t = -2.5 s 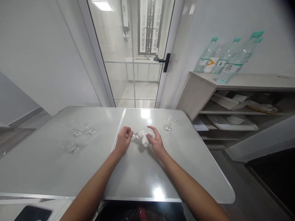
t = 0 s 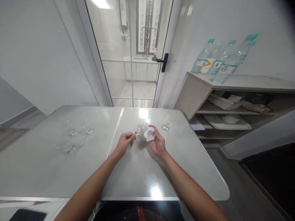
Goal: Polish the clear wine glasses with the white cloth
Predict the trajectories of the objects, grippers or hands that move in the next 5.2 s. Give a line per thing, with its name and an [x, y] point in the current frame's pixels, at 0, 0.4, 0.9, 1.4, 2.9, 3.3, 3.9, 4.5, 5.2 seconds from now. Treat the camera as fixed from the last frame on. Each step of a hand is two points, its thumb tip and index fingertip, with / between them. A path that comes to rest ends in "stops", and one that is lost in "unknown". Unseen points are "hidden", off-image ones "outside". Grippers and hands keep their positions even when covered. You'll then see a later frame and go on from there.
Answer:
white cloth: [149, 134] [149, 135] [146, 135] [148, 135] [140, 144] [140, 142] [139, 146] stops
clear wine glass: [139, 131] [142, 136] [144, 136] [146, 137] [140, 136] [137, 138] [136, 138] stops
left hand: [136, 135]/[135, 140] [139, 141]/[134, 146] [142, 141]/[138, 146] [143, 141]/[137, 148] [132, 133]/[135, 129] [138, 137]/[135, 128] [135, 138]/[135, 129] [132, 137]/[134, 128] [132, 137]/[134, 128]
right hand: [155, 128]/[150, 125] [149, 141]/[146, 127] [144, 138]/[145, 130] [148, 137]/[147, 130] [139, 139]/[139, 141] [134, 143]/[137, 140] [135, 145]/[137, 143] stops

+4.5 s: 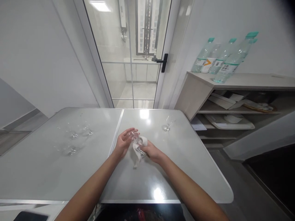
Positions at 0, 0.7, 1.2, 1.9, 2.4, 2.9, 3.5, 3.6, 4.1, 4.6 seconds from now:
white cloth: [139, 149] [139, 150] [141, 143] [144, 142] [135, 146] [136, 149] [135, 149] [135, 151] [135, 152] [148, 141]
clear wine glass: [135, 138] [134, 138] [133, 138] [134, 139] [131, 136] [131, 135] [132, 135] [132, 136] [133, 135] [154, 126]
left hand: [132, 138]/[134, 129] [132, 138]/[134, 129] [129, 141]/[131, 128] [136, 146]/[131, 130] [134, 137]/[128, 125] [135, 138]/[129, 125] [135, 138]/[131, 126] [136, 138]/[131, 126] [136, 139]/[131, 125] [132, 135]/[129, 123]
right hand: [136, 146]/[137, 146] [136, 145]/[137, 146] [143, 136]/[143, 137] [143, 138]/[144, 137] [142, 154]/[133, 145] [140, 156]/[132, 147] [140, 156]/[134, 150] [140, 155]/[134, 150] [140, 155]/[135, 149] [153, 145]/[150, 138]

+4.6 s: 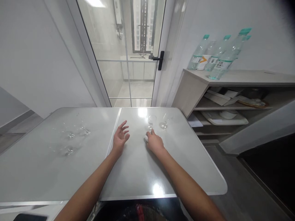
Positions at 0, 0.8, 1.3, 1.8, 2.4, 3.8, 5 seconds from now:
white cloth: [146, 139] [150, 135] [151, 135] [150, 135] [146, 139] hidden [139, 142]
clear wine glass: [85, 130] [85, 130] [85, 130] [85, 130] [83, 129] [125, 133] [135, 141]
left hand: [130, 134]/[126, 122] [130, 133]/[128, 124] [130, 134]/[128, 126] [129, 133]/[128, 128] [93, 127]/[75, 121] [130, 134]/[126, 125] [135, 144]/[137, 138]
right hand: [151, 143]/[148, 136] [154, 139]/[152, 132] [154, 139]/[152, 132] [155, 139]/[152, 132] [149, 140]/[146, 137] unknown

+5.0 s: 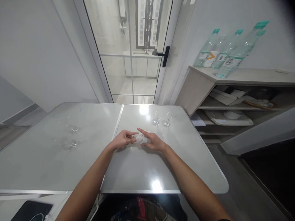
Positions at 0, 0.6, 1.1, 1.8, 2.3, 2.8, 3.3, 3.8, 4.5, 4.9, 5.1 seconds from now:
white cloth: [142, 139] [144, 134] [143, 136] [141, 133] [140, 134] [140, 134] [140, 137] [143, 135] [162, 122] [148, 130] [144, 132]
clear wine glass: [137, 138] [138, 133] [138, 133] [135, 133] [134, 133] [134, 133] [134, 133] [137, 133] [137, 123] [139, 127] [142, 133]
left hand: [137, 140]/[139, 135] [132, 130]/[133, 132] [131, 131]/[130, 132] [126, 129]/[127, 129] [126, 130]/[127, 130] [126, 131]/[125, 130] [126, 130]/[126, 130] [129, 132]/[128, 132] [136, 132]/[135, 139] [139, 135]/[136, 140] [140, 143]/[137, 144]
right hand: [140, 145]/[137, 128] [143, 134]/[145, 121] [145, 130]/[145, 122] [140, 137]/[139, 126] [140, 138]/[138, 128] [140, 137]/[142, 123] [142, 135]/[143, 123] [143, 133]/[143, 123] [159, 125]/[161, 120] [154, 127]/[149, 125] [145, 135]/[148, 123]

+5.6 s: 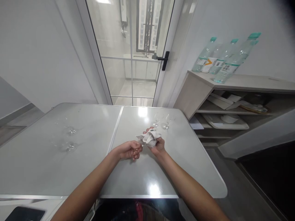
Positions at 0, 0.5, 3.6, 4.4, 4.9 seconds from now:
white cloth: [150, 138] [147, 136] hidden [138, 146] [138, 144]
clear wine glass: [146, 141] [146, 137] [135, 137] stops
left hand: [142, 146]/[137, 150] [146, 147]/[142, 150] [135, 136]/[135, 128] stops
right hand: [154, 136]/[151, 131] [145, 141]/[146, 134] unknown

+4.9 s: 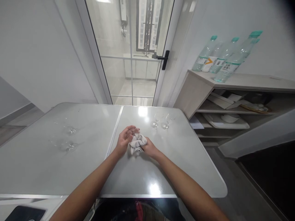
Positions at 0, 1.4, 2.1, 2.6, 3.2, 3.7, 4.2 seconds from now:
white cloth: [137, 144] [145, 134] [148, 134] [136, 149] [138, 148] [160, 140] [159, 141]
clear wine glass: [134, 136] [135, 139] [137, 138] [132, 135] [140, 133] [171, 130] [170, 131]
left hand: [133, 135]/[134, 127] [139, 146]/[134, 132] [140, 144]/[136, 131] [137, 135]/[132, 124] [137, 137]/[132, 124] [136, 134]/[138, 131] [136, 135]/[139, 134]
right hand: [137, 145]/[136, 142] [141, 136]/[140, 132] [145, 136]/[144, 135] [139, 149]/[131, 143] [142, 148]/[140, 144] [166, 144]/[165, 141] [164, 144]/[163, 145]

